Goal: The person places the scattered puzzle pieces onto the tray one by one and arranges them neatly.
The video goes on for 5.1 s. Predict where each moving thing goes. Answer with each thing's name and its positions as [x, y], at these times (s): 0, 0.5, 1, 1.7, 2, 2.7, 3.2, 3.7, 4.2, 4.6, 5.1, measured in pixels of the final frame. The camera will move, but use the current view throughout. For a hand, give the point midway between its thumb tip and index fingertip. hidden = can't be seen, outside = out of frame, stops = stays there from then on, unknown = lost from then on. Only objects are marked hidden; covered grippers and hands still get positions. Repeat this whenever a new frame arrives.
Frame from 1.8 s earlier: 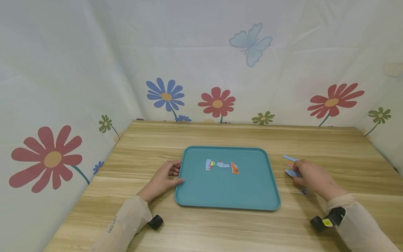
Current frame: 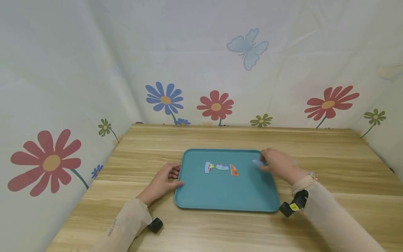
wide light blue puzzle piece: [259, 164] [249, 167] [243, 170] [243, 172] stops
right hand: [256, 164] [246, 166] [240, 169] [239, 171] [239, 169] [251, 165] [266, 167] [278, 174] [285, 181] [289, 184] [294, 188]

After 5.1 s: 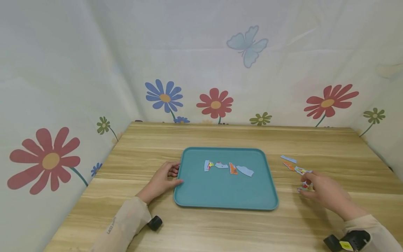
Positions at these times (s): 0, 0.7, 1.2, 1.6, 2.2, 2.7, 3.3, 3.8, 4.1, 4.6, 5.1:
blue puzzle piece with red pattern: [304, 185] [304, 185] [303, 186] [303, 185] [305, 186] [303, 183] [289, 172] [272, 169] [263, 170] [261, 170] [258, 170]
right hand: [293, 186] [298, 187] [297, 185] [296, 185] [297, 186] [294, 182] [282, 171] [266, 169] [258, 168] [254, 169] [252, 168]

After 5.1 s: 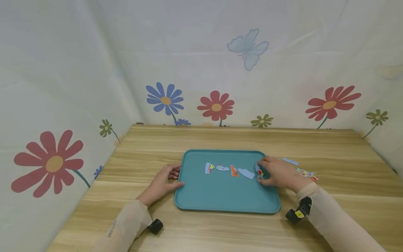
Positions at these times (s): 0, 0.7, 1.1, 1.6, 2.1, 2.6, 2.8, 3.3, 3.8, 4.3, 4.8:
right hand: [253, 170] [253, 171] [255, 166] [263, 159] [271, 156] [276, 161] [278, 163] [282, 167] [284, 169] [285, 168] [282, 165]

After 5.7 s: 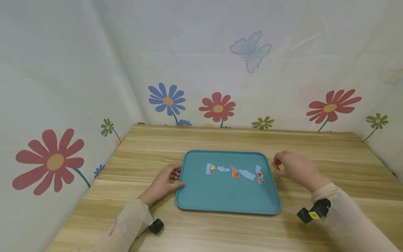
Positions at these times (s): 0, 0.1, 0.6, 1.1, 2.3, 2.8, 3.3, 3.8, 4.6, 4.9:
orange puzzle piece: [276, 166] [273, 167] [258, 171] [244, 176] [223, 187] stops
right hand: [270, 168] [268, 168] [254, 172] [242, 176] [221, 187] [221, 187] [226, 179] [240, 170] [262, 168] [270, 170]

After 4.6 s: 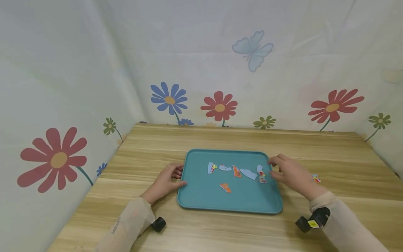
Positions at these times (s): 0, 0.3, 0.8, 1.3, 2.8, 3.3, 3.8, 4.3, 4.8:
multicolored spotted puzzle piece: [315, 178] [312, 178] [308, 176] [304, 175] [306, 175] [306, 174] [299, 172] [287, 173] [267, 179]
right hand: [264, 167] [271, 170] [282, 172] [291, 174] [301, 176] [301, 175] [294, 173] [282, 174] [264, 178]

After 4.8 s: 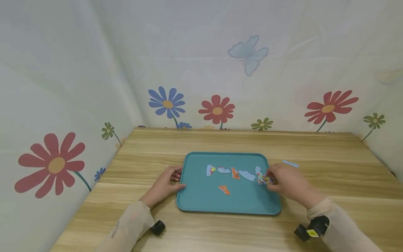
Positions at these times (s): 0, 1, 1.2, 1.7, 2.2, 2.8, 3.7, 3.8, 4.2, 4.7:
multicolored spotted puzzle piece: [266, 180] [239, 188] [237, 188] [235, 190] [235, 190] [236, 191] [239, 191] stops
right hand: [263, 180] [239, 188] [237, 188] [234, 190] [234, 190] [234, 188] [248, 173] [251, 171] [262, 165] [271, 164]

